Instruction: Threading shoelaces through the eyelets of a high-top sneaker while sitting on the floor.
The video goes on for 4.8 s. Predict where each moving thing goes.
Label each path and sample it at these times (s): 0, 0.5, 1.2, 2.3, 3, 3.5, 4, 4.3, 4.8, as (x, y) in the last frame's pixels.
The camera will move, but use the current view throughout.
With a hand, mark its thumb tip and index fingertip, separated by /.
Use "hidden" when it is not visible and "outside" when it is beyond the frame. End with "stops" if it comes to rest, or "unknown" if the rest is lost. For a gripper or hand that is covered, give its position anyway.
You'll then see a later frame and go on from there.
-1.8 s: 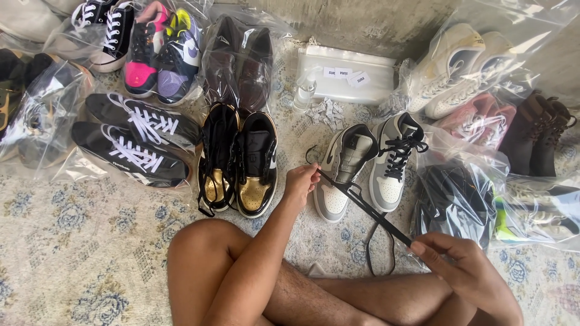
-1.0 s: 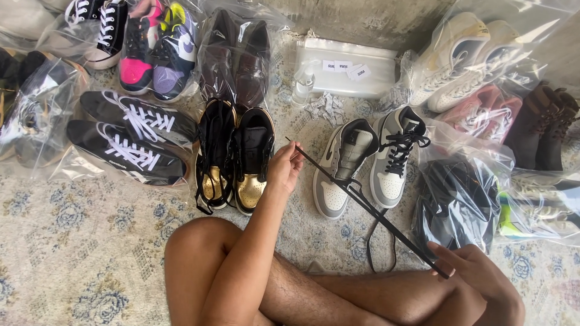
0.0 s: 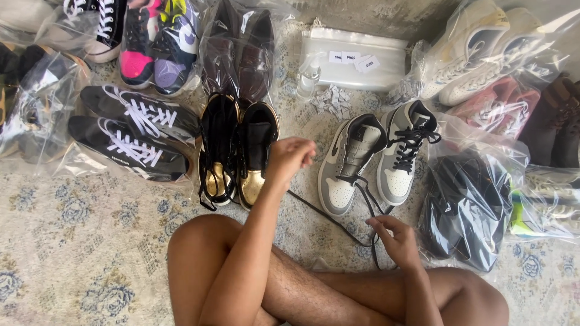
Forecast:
black shoelace: (362, 226) (356, 225) (354, 224) (347, 233) (346, 231) (349, 230) (349, 229) (349, 226) (356, 209)
left hand: (312, 146)/(312, 147) (327, 170)/(321, 177) (328, 173)/(321, 179) (329, 169)/(328, 171) (342, 166)/(330, 167) (340, 165)/(333, 167) (339, 166)/(333, 167) (335, 169)/(330, 166) (320, 154)/(327, 154)
right hand: (373, 223)/(370, 222) (356, 207)/(349, 210) (359, 205)/(352, 208) (349, 176)/(344, 172) (346, 173)/(342, 175) (348, 177)/(347, 175) (361, 175)/(360, 175) (351, 192)/(358, 190) (327, 224)/(331, 222)

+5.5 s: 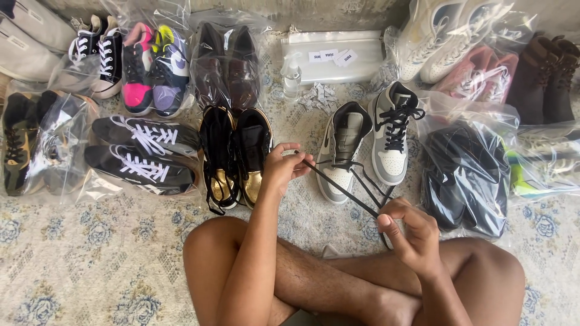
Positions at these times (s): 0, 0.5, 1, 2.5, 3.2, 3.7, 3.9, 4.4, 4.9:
black shoelace: (358, 197) (349, 183) (346, 188) (344, 174) (351, 175) (358, 174) (359, 174) (337, 167) (348, 194)
left hand: (302, 156)/(300, 147) (334, 158)/(338, 156) (336, 188)/(337, 198) (336, 161)/(321, 162) (334, 157)/(319, 158) (332, 158)/(318, 158) (330, 159)/(318, 158) (327, 150)/(330, 150) (319, 204)/(324, 193)
right hand: (381, 219)/(383, 229) (347, 187)/(351, 197) (348, 188)/(353, 203) (342, 163)/(346, 162) (358, 163)/(359, 164) (380, 172)/(383, 172) (379, 167)/(381, 167) (334, 171)/(337, 157) (343, 226)/(349, 223)

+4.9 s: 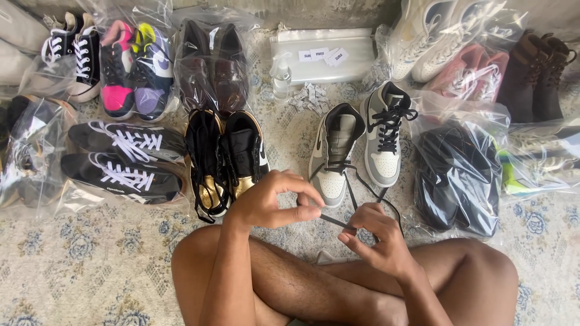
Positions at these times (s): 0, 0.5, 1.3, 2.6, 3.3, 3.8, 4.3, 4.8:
black shoelace: (346, 206) (354, 211) (346, 208) (378, 172) (375, 175) (334, 168) (337, 160) (339, 165)
left hand: (316, 220)/(321, 207) (334, 212)/(338, 193) (323, 167)/(323, 165) (324, 179)/(324, 156) (320, 177)/(324, 156) (329, 174)/(327, 151) (341, 162)/(337, 139) (342, 162)/(347, 164)
right hand: (341, 238)/(347, 235) (323, 267)/(330, 270) (310, 278)/(321, 288) (439, 167)/(430, 171) (449, 182)/(443, 185) (315, 174)/(318, 174) (337, 175)/(340, 180) (368, 174)/(351, 149)

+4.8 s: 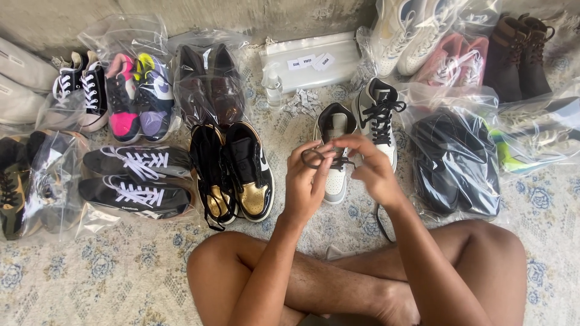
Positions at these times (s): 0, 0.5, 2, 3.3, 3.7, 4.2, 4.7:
black shoelace: (326, 161) (350, 165) (332, 171) (334, 172) (344, 165) (358, 181) (349, 170)
left hand: (329, 158)/(334, 159) (329, 162)/(340, 167) (331, 166)/(322, 166) (309, 146)/(314, 146) (300, 157)/(299, 151) (338, 201)/(328, 180) (325, 167)/(317, 160)
right hand: (354, 167)/(334, 145) (332, 192)/(322, 175) (346, 160)/(347, 165) (342, 170)/(347, 154) (316, 197)/(319, 180) (373, 206)/(372, 195) (354, 176)/(361, 167)

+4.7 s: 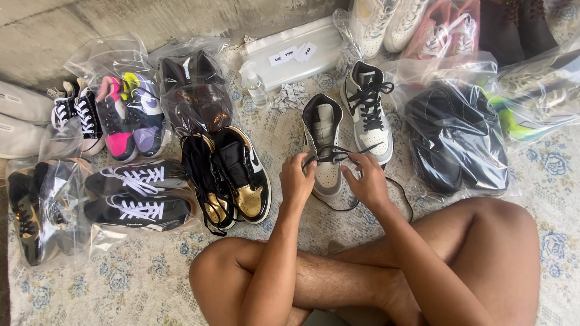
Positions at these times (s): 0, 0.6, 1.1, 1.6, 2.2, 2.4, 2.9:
left hand: (314, 164)/(306, 157) (316, 169)/(314, 171) (307, 166)/(303, 156) (298, 163)/(295, 153) (312, 168)/(310, 157) (319, 172)/(316, 164) (340, 194)/(344, 192)
right hand: (345, 168)/(351, 158) (347, 167)/(350, 172) (371, 167)/(360, 175) (381, 158)/(375, 148) (377, 164)/(373, 147) (370, 168)/(361, 154) (354, 176)/(343, 165)

